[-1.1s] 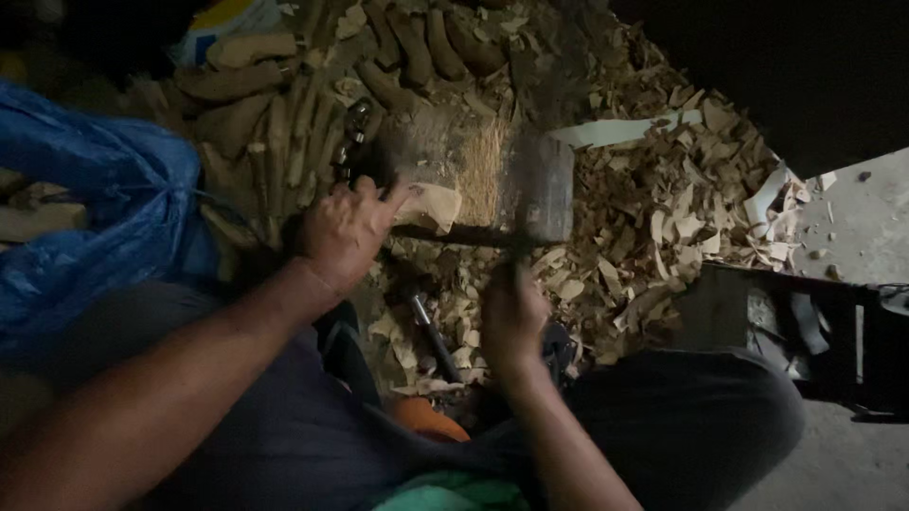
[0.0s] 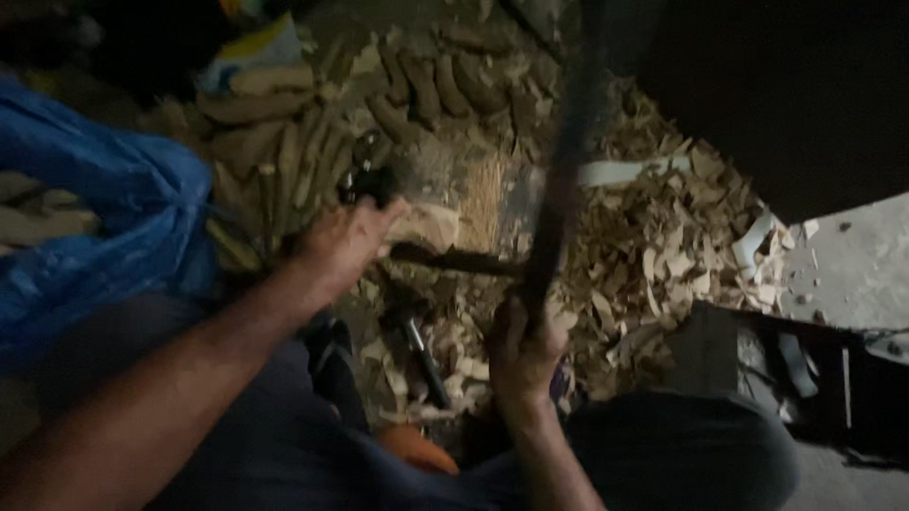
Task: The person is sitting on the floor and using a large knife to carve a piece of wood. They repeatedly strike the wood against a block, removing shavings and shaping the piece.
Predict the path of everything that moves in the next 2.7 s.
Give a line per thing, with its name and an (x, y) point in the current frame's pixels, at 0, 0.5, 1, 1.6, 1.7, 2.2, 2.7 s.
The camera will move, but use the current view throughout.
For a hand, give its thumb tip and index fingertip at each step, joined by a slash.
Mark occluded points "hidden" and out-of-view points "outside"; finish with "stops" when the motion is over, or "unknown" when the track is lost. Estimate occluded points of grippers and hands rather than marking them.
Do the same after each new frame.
large long-bladed knife: (564, 170) (472, 220) (478, 194) (470, 200) (509, 194) (511, 198) (493, 204)
pale partly carved wood piece: (422, 224) (422, 231) (423, 234) (428, 235) (433, 236) (433, 259) (431, 276)
left hand: (375, 243)/(394, 198) (380, 238)/(386, 208) (378, 235)/(385, 217) (390, 247)/(403, 223) (394, 247)/(409, 217) (391, 258)/(410, 231) (390, 273)/(403, 256)
right hand: (515, 301)/(502, 298) (479, 308)/(473, 309) (486, 309)/(487, 299) (485, 312)/(486, 303) (508, 316)/(505, 302) (518, 323)/(506, 322) (504, 314)/(495, 302)

